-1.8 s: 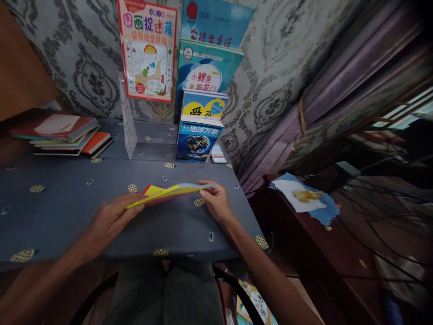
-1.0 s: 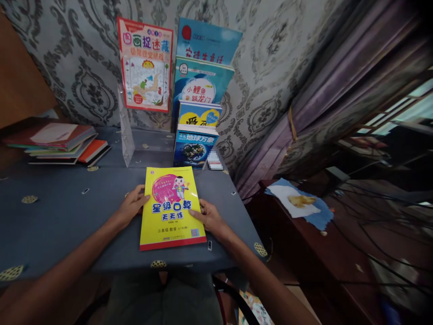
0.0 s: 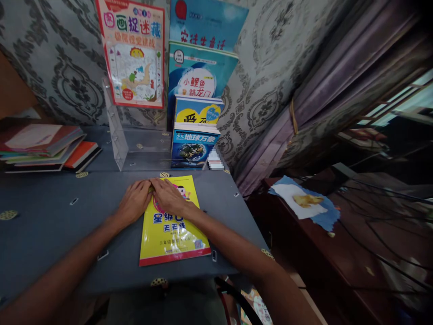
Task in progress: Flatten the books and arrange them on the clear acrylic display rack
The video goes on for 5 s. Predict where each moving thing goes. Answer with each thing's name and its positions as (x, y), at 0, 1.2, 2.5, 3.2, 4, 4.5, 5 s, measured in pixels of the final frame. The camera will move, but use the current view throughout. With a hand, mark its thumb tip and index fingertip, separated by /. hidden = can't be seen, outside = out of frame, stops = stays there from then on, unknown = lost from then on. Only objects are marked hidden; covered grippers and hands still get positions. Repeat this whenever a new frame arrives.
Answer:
left hand: (151, 192)/(154, 188) (158, 189)/(159, 189) (191, 210)/(199, 202) (198, 249)/(207, 238) (174, 221)/(181, 212) (146, 202)/(154, 192) (146, 202)/(154, 194)
right hand: (153, 192)/(146, 181) (191, 180)/(183, 174) (189, 177)/(184, 174) (189, 181)/(183, 175) (184, 187)/(180, 180) (142, 245)/(137, 228) (161, 245)/(156, 223)

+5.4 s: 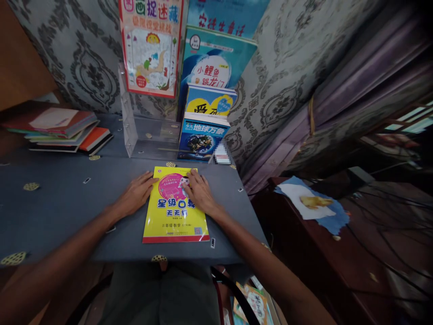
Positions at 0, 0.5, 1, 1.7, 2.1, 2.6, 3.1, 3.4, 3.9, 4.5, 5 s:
left hand: (152, 186)/(157, 180) (156, 179)/(155, 171) (166, 183)/(165, 179) (160, 180)/(157, 176) (148, 173)/(151, 158) (149, 174)/(152, 159) (150, 173)/(153, 162) (151, 175)/(157, 168) (186, 207)/(197, 203) (191, 224)/(203, 224) (156, 193)/(160, 185)
right hand: (183, 184)/(185, 174) (182, 185)/(185, 174) (184, 183)/(188, 172) (187, 187)/(185, 178) (160, 180)/(157, 172) (155, 175)/(153, 169) (187, 174)/(184, 167) (187, 175)/(183, 167) (187, 175)/(184, 168) (187, 175)/(183, 168) (184, 199)/(182, 187)

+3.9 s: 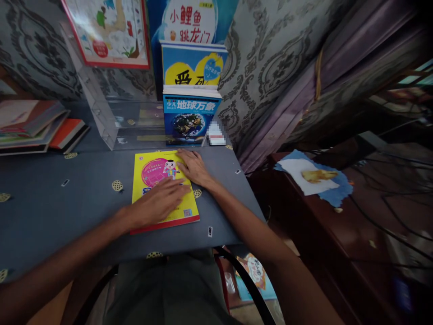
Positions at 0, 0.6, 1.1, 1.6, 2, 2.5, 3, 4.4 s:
yellow math workbook: (162, 189) (162, 189) (162, 189) (162, 189) (159, 188) (161, 188) (149, 181) (151, 167)
left hand: (178, 200)/(190, 194) (185, 218)/(198, 215) (144, 189)/(148, 179) (140, 184)/(140, 171) (139, 180)/(141, 173) (139, 180)/(143, 171) (111, 170)/(125, 158) (129, 187)/(133, 167)
right hand: (178, 163)/(175, 155) (178, 163)/(174, 156) (176, 190)/(174, 177) (176, 205)/(173, 189) (176, 205)/(173, 189) (181, 185)/(186, 166) (182, 172)/(179, 170) (174, 181)/(175, 176)

